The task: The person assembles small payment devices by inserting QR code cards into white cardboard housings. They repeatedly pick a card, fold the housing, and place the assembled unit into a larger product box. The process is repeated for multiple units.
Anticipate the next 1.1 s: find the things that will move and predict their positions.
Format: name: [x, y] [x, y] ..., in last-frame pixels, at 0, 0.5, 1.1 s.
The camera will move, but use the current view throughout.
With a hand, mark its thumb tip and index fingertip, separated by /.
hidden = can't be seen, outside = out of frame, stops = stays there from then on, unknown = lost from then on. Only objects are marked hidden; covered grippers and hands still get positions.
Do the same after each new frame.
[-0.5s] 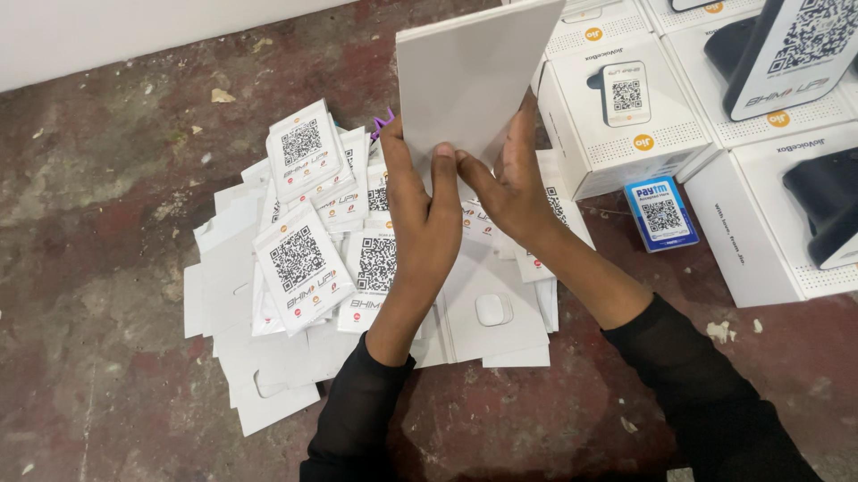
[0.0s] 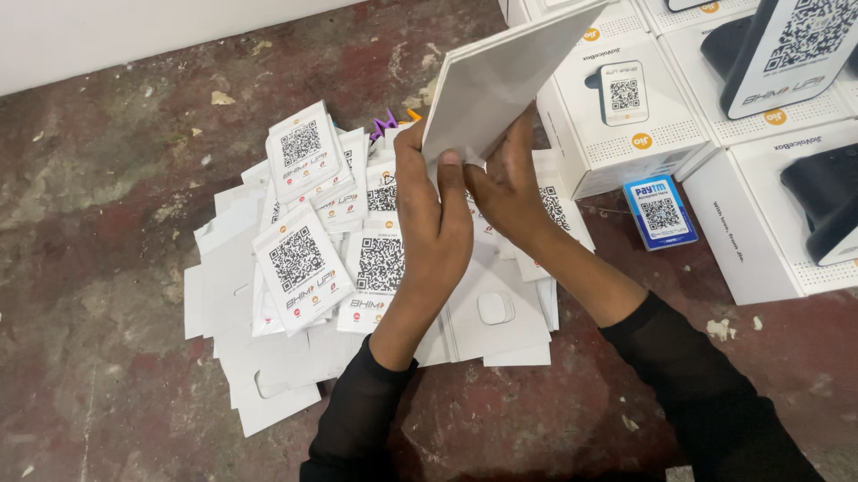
stack of flat white cardboard housings: [493, 83] [487, 76] [395, 70]
left hand: [447, 152]/[439, 121] [452, 148]/[437, 109] [415, 128]/[389, 93]
right hand: [465, 168]/[510, 80] [470, 169]/[504, 77] [423, 203]/[487, 94]

